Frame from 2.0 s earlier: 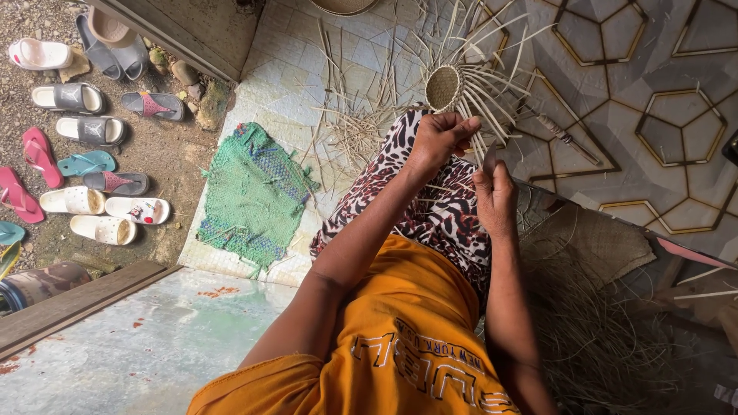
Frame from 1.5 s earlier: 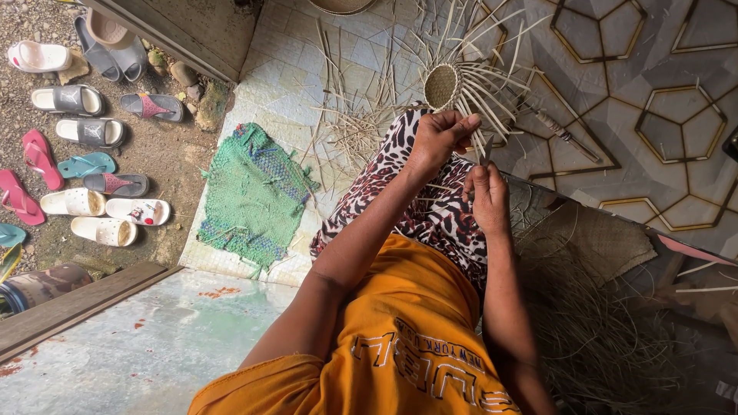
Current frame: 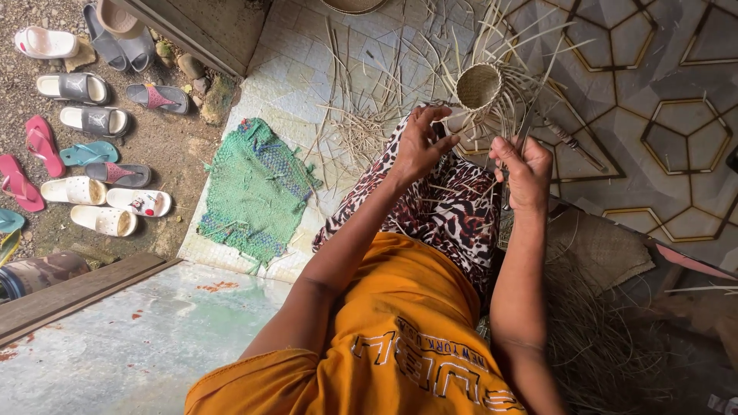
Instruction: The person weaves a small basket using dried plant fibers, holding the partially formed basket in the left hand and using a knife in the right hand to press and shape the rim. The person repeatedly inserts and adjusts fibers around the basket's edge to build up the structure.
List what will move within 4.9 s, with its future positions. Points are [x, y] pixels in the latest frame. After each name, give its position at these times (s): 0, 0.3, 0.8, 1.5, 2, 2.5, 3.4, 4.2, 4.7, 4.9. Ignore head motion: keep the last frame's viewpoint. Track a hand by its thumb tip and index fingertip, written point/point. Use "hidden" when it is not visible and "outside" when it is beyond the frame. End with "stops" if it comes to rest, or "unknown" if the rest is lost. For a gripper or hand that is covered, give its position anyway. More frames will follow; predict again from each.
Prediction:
small woven basket with loose fibers: [479, 88] [484, 86] [490, 87] [500, 88] [496, 83] [479, 79] [481, 84] [488, 82] [488, 83] [495, 93]
small steel-bladed knife: [518, 143] [524, 140] [523, 137] [541, 163] [527, 132] [525, 157] [496, 154] [522, 167] [519, 162] [520, 160]
left hand: [457, 140]/[447, 114] [482, 144]/[465, 113] [492, 126]/[483, 119] [510, 128]/[506, 138] [506, 129]/[505, 137] [495, 119]/[500, 126] [498, 130]/[492, 141] [494, 125]/[503, 135] [504, 132]/[500, 138] [521, 143]/[513, 153]
right hand: [495, 138]/[498, 147] [500, 137]/[502, 148] [497, 139]/[500, 150] [532, 178]/[515, 171] [531, 144]/[518, 149] [541, 157]/[509, 172] [492, 163]/[488, 188] [520, 166]/[509, 175] [486, 170]/[504, 172] [497, 161]/[503, 169]

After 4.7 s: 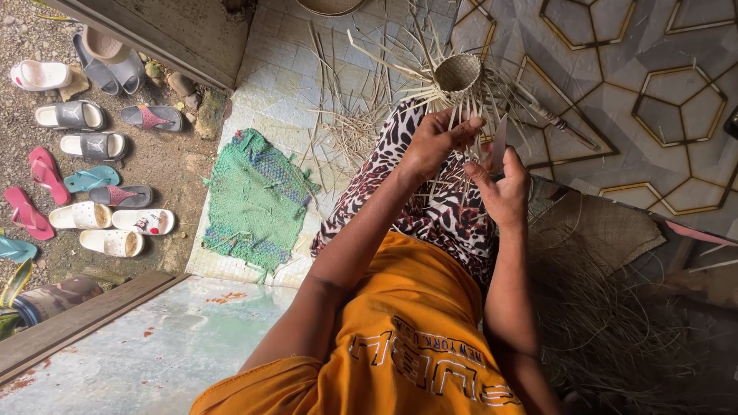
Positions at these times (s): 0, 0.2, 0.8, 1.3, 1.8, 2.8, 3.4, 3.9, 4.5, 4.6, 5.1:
small woven basket with loose fibers: [458, 75] [464, 85] [449, 86] [441, 83] [441, 83] [440, 86] [440, 82] [439, 81] [457, 89] [458, 84] [469, 83]
small steel-bladed knife: [498, 151] [500, 149] [509, 146] [490, 149] [484, 149] [475, 193] [502, 167] [493, 157] [472, 155] [450, 179] [507, 166]
left hand: [479, 122]/[476, 129] [495, 133]/[489, 143] [483, 135]/[473, 141] [481, 126]/[471, 137] [479, 122]/[475, 133] [478, 125]/[471, 135] [480, 118]/[476, 128] [478, 120]/[473, 129] [489, 134]/[480, 142] [491, 130]/[481, 139] [488, 124]/[483, 140]
right hand: [466, 162]/[485, 163] [477, 152]/[484, 159] [502, 154]/[491, 158] [480, 159]/[481, 176] [484, 156]/[474, 180] [473, 202]/[476, 217] [475, 171]/[491, 176] [489, 160]/[479, 180] [475, 165]/[477, 194] [449, 189]/[455, 211] [475, 173]/[490, 164]

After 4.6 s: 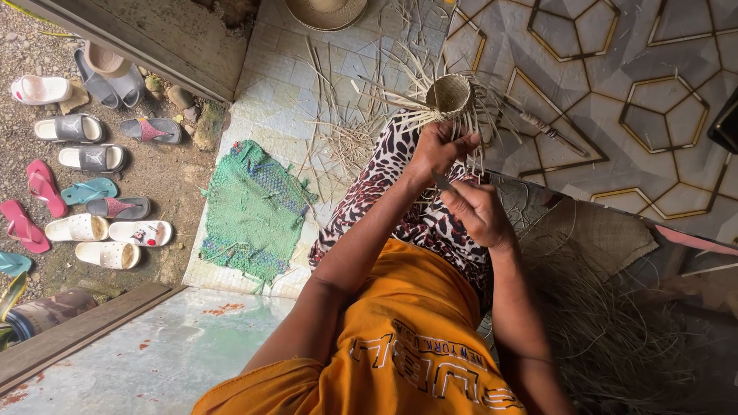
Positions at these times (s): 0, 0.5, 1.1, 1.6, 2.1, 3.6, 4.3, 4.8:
small woven basket with loose fibers: [450, 95] [460, 94] [447, 92] [447, 92] [450, 94] [459, 97] [450, 107] [460, 113]
small steel-bladed knife: [445, 186] [499, 172] [478, 167] [482, 153] [475, 160] [449, 192] [483, 167] [491, 160]
left hand: [482, 138]/[473, 147] [479, 132]/[475, 147] [478, 123]/[478, 136] [479, 129]/[477, 142] [480, 127]/[477, 145] [481, 134]/[479, 150] [487, 135]/[495, 159] [488, 152]/[474, 168]
right hand: [444, 195]/[451, 216] [469, 179]/[483, 171] [458, 169]/[474, 182] [479, 160]/[462, 178] [471, 163]/[461, 190] [435, 202]/[443, 212] [463, 160]/[465, 173] [463, 169]/[471, 183]

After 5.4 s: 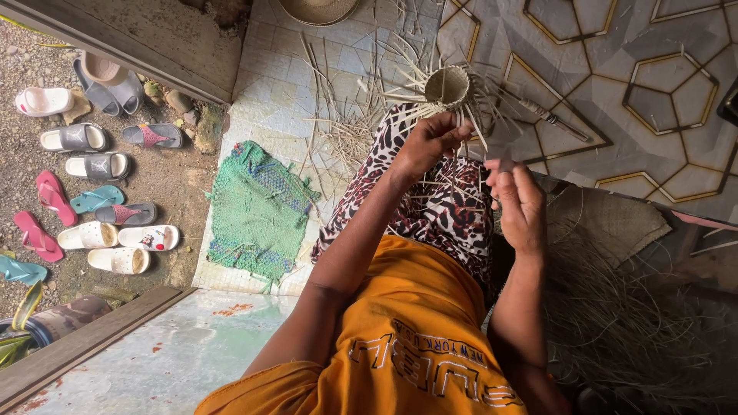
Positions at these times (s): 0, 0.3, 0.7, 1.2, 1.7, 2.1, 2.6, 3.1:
small woven basket with loose fibers: [447, 88] [445, 91] [443, 90] [435, 88] [431, 85] [435, 88] [442, 95] [458, 98]
small steel-bladed knife: [506, 164] [479, 147] [493, 159] [478, 151] [475, 151] [467, 155] [463, 160] [464, 162]
left hand: [467, 128]/[466, 136] [463, 131]/[458, 139] [466, 133]/[464, 133] [466, 129]/[463, 127] [467, 124]/[464, 120] [465, 129]/[461, 127] [470, 139]/[466, 136] [480, 146]/[470, 143]
right hand: [504, 173]/[488, 166] [484, 154]/[476, 157] [493, 162]/[477, 160] [482, 167]/[477, 179] [473, 159]/[462, 175] [465, 164]/[460, 185] [466, 165]/[464, 193] [468, 170]/[468, 197]

